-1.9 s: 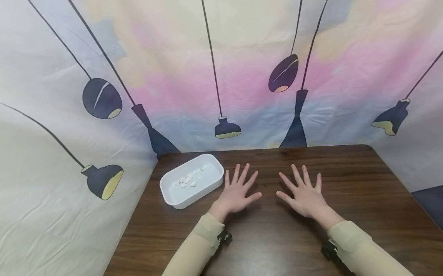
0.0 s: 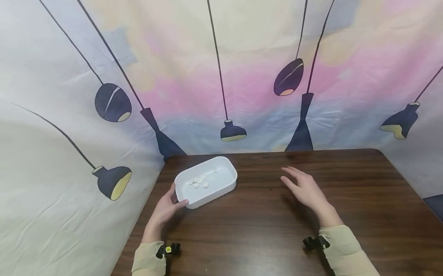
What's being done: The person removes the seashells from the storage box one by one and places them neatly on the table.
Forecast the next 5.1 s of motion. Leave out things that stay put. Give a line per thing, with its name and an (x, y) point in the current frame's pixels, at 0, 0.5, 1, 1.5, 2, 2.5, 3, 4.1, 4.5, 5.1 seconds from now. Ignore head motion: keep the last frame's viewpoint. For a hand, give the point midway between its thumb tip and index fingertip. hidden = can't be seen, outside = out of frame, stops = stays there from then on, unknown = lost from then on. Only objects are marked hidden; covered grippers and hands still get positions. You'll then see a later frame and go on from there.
white plastic storage box: (206, 182) (229, 180) (242, 182) stops
small white seashell: (201, 179) (201, 179) (201, 179) (201, 179) (201, 179) (201, 179) (238, 180) stops
left hand: (175, 193) (197, 185) (210, 184) stops
right hand: (277, 173) (277, 173) (262, 176) (243, 180) (238, 179) (237, 178) (235, 179) stops

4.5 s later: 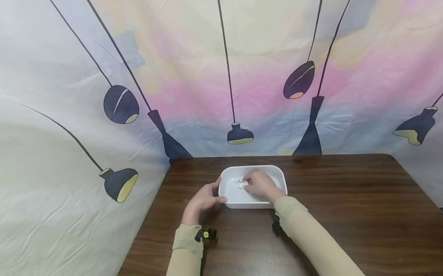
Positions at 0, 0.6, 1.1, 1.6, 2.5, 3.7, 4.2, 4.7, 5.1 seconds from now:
small white seashell: (246, 183) (246, 183) (247, 182) (254, 178) (289, 174) (297, 191) stops
right hand: (239, 185) (240, 185) (240, 183) (247, 179) (283, 175) (292, 193) stops

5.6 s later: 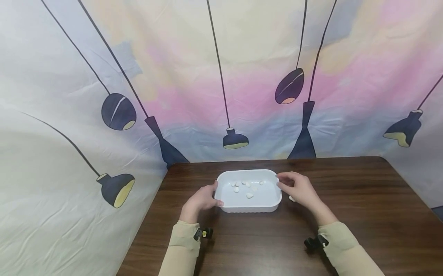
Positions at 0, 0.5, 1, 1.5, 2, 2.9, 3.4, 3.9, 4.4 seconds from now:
small white seashell: (249, 195) (249, 195) (249, 195) (248, 196) (248, 195) (248, 195) (248, 191) (250, 186) (254, 182)
right hand: (272, 182) (247, 191) (244, 196) (244, 198) (243, 198) (243, 197) (243, 193) (243, 188) (248, 183)

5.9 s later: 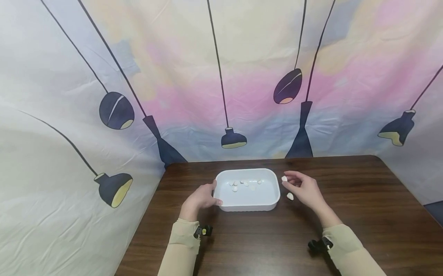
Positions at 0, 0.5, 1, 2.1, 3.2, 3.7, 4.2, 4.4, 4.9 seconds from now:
small white seashell: (284, 179) (293, 184) (300, 188) (297, 195) stops
right hand: (279, 179) (288, 184) (294, 190) (291, 198) (291, 198) (292, 197) (288, 187) (285, 186) (278, 183)

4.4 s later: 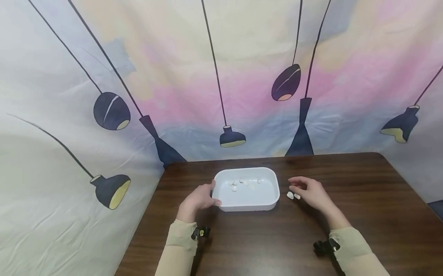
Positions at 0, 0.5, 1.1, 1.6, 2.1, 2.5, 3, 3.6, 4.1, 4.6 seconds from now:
small white seashell: (260, 181) (260, 181) (260, 181) hidden hidden hidden (250, 187) (248, 188) stops
right hand: (285, 185) (277, 183) (254, 180) (247, 184) (246, 189) (246, 189) (245, 190) (243, 191) (240, 192) (240, 194)

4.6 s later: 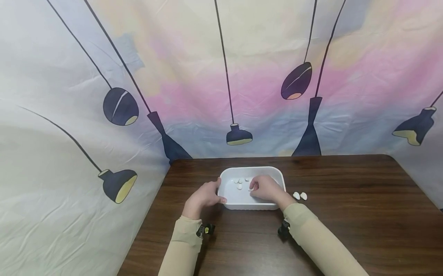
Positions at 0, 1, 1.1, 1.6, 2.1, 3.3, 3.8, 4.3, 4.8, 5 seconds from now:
small white seashell: (251, 189) (252, 186) (252, 186) (253, 186) (252, 186) (267, 178) (288, 179) (307, 185) (311, 192) (312, 193)
right hand: (246, 193) (246, 188) (245, 189) (246, 188) (246, 188) (261, 179) (283, 180) (301, 186) (306, 194) (306, 195)

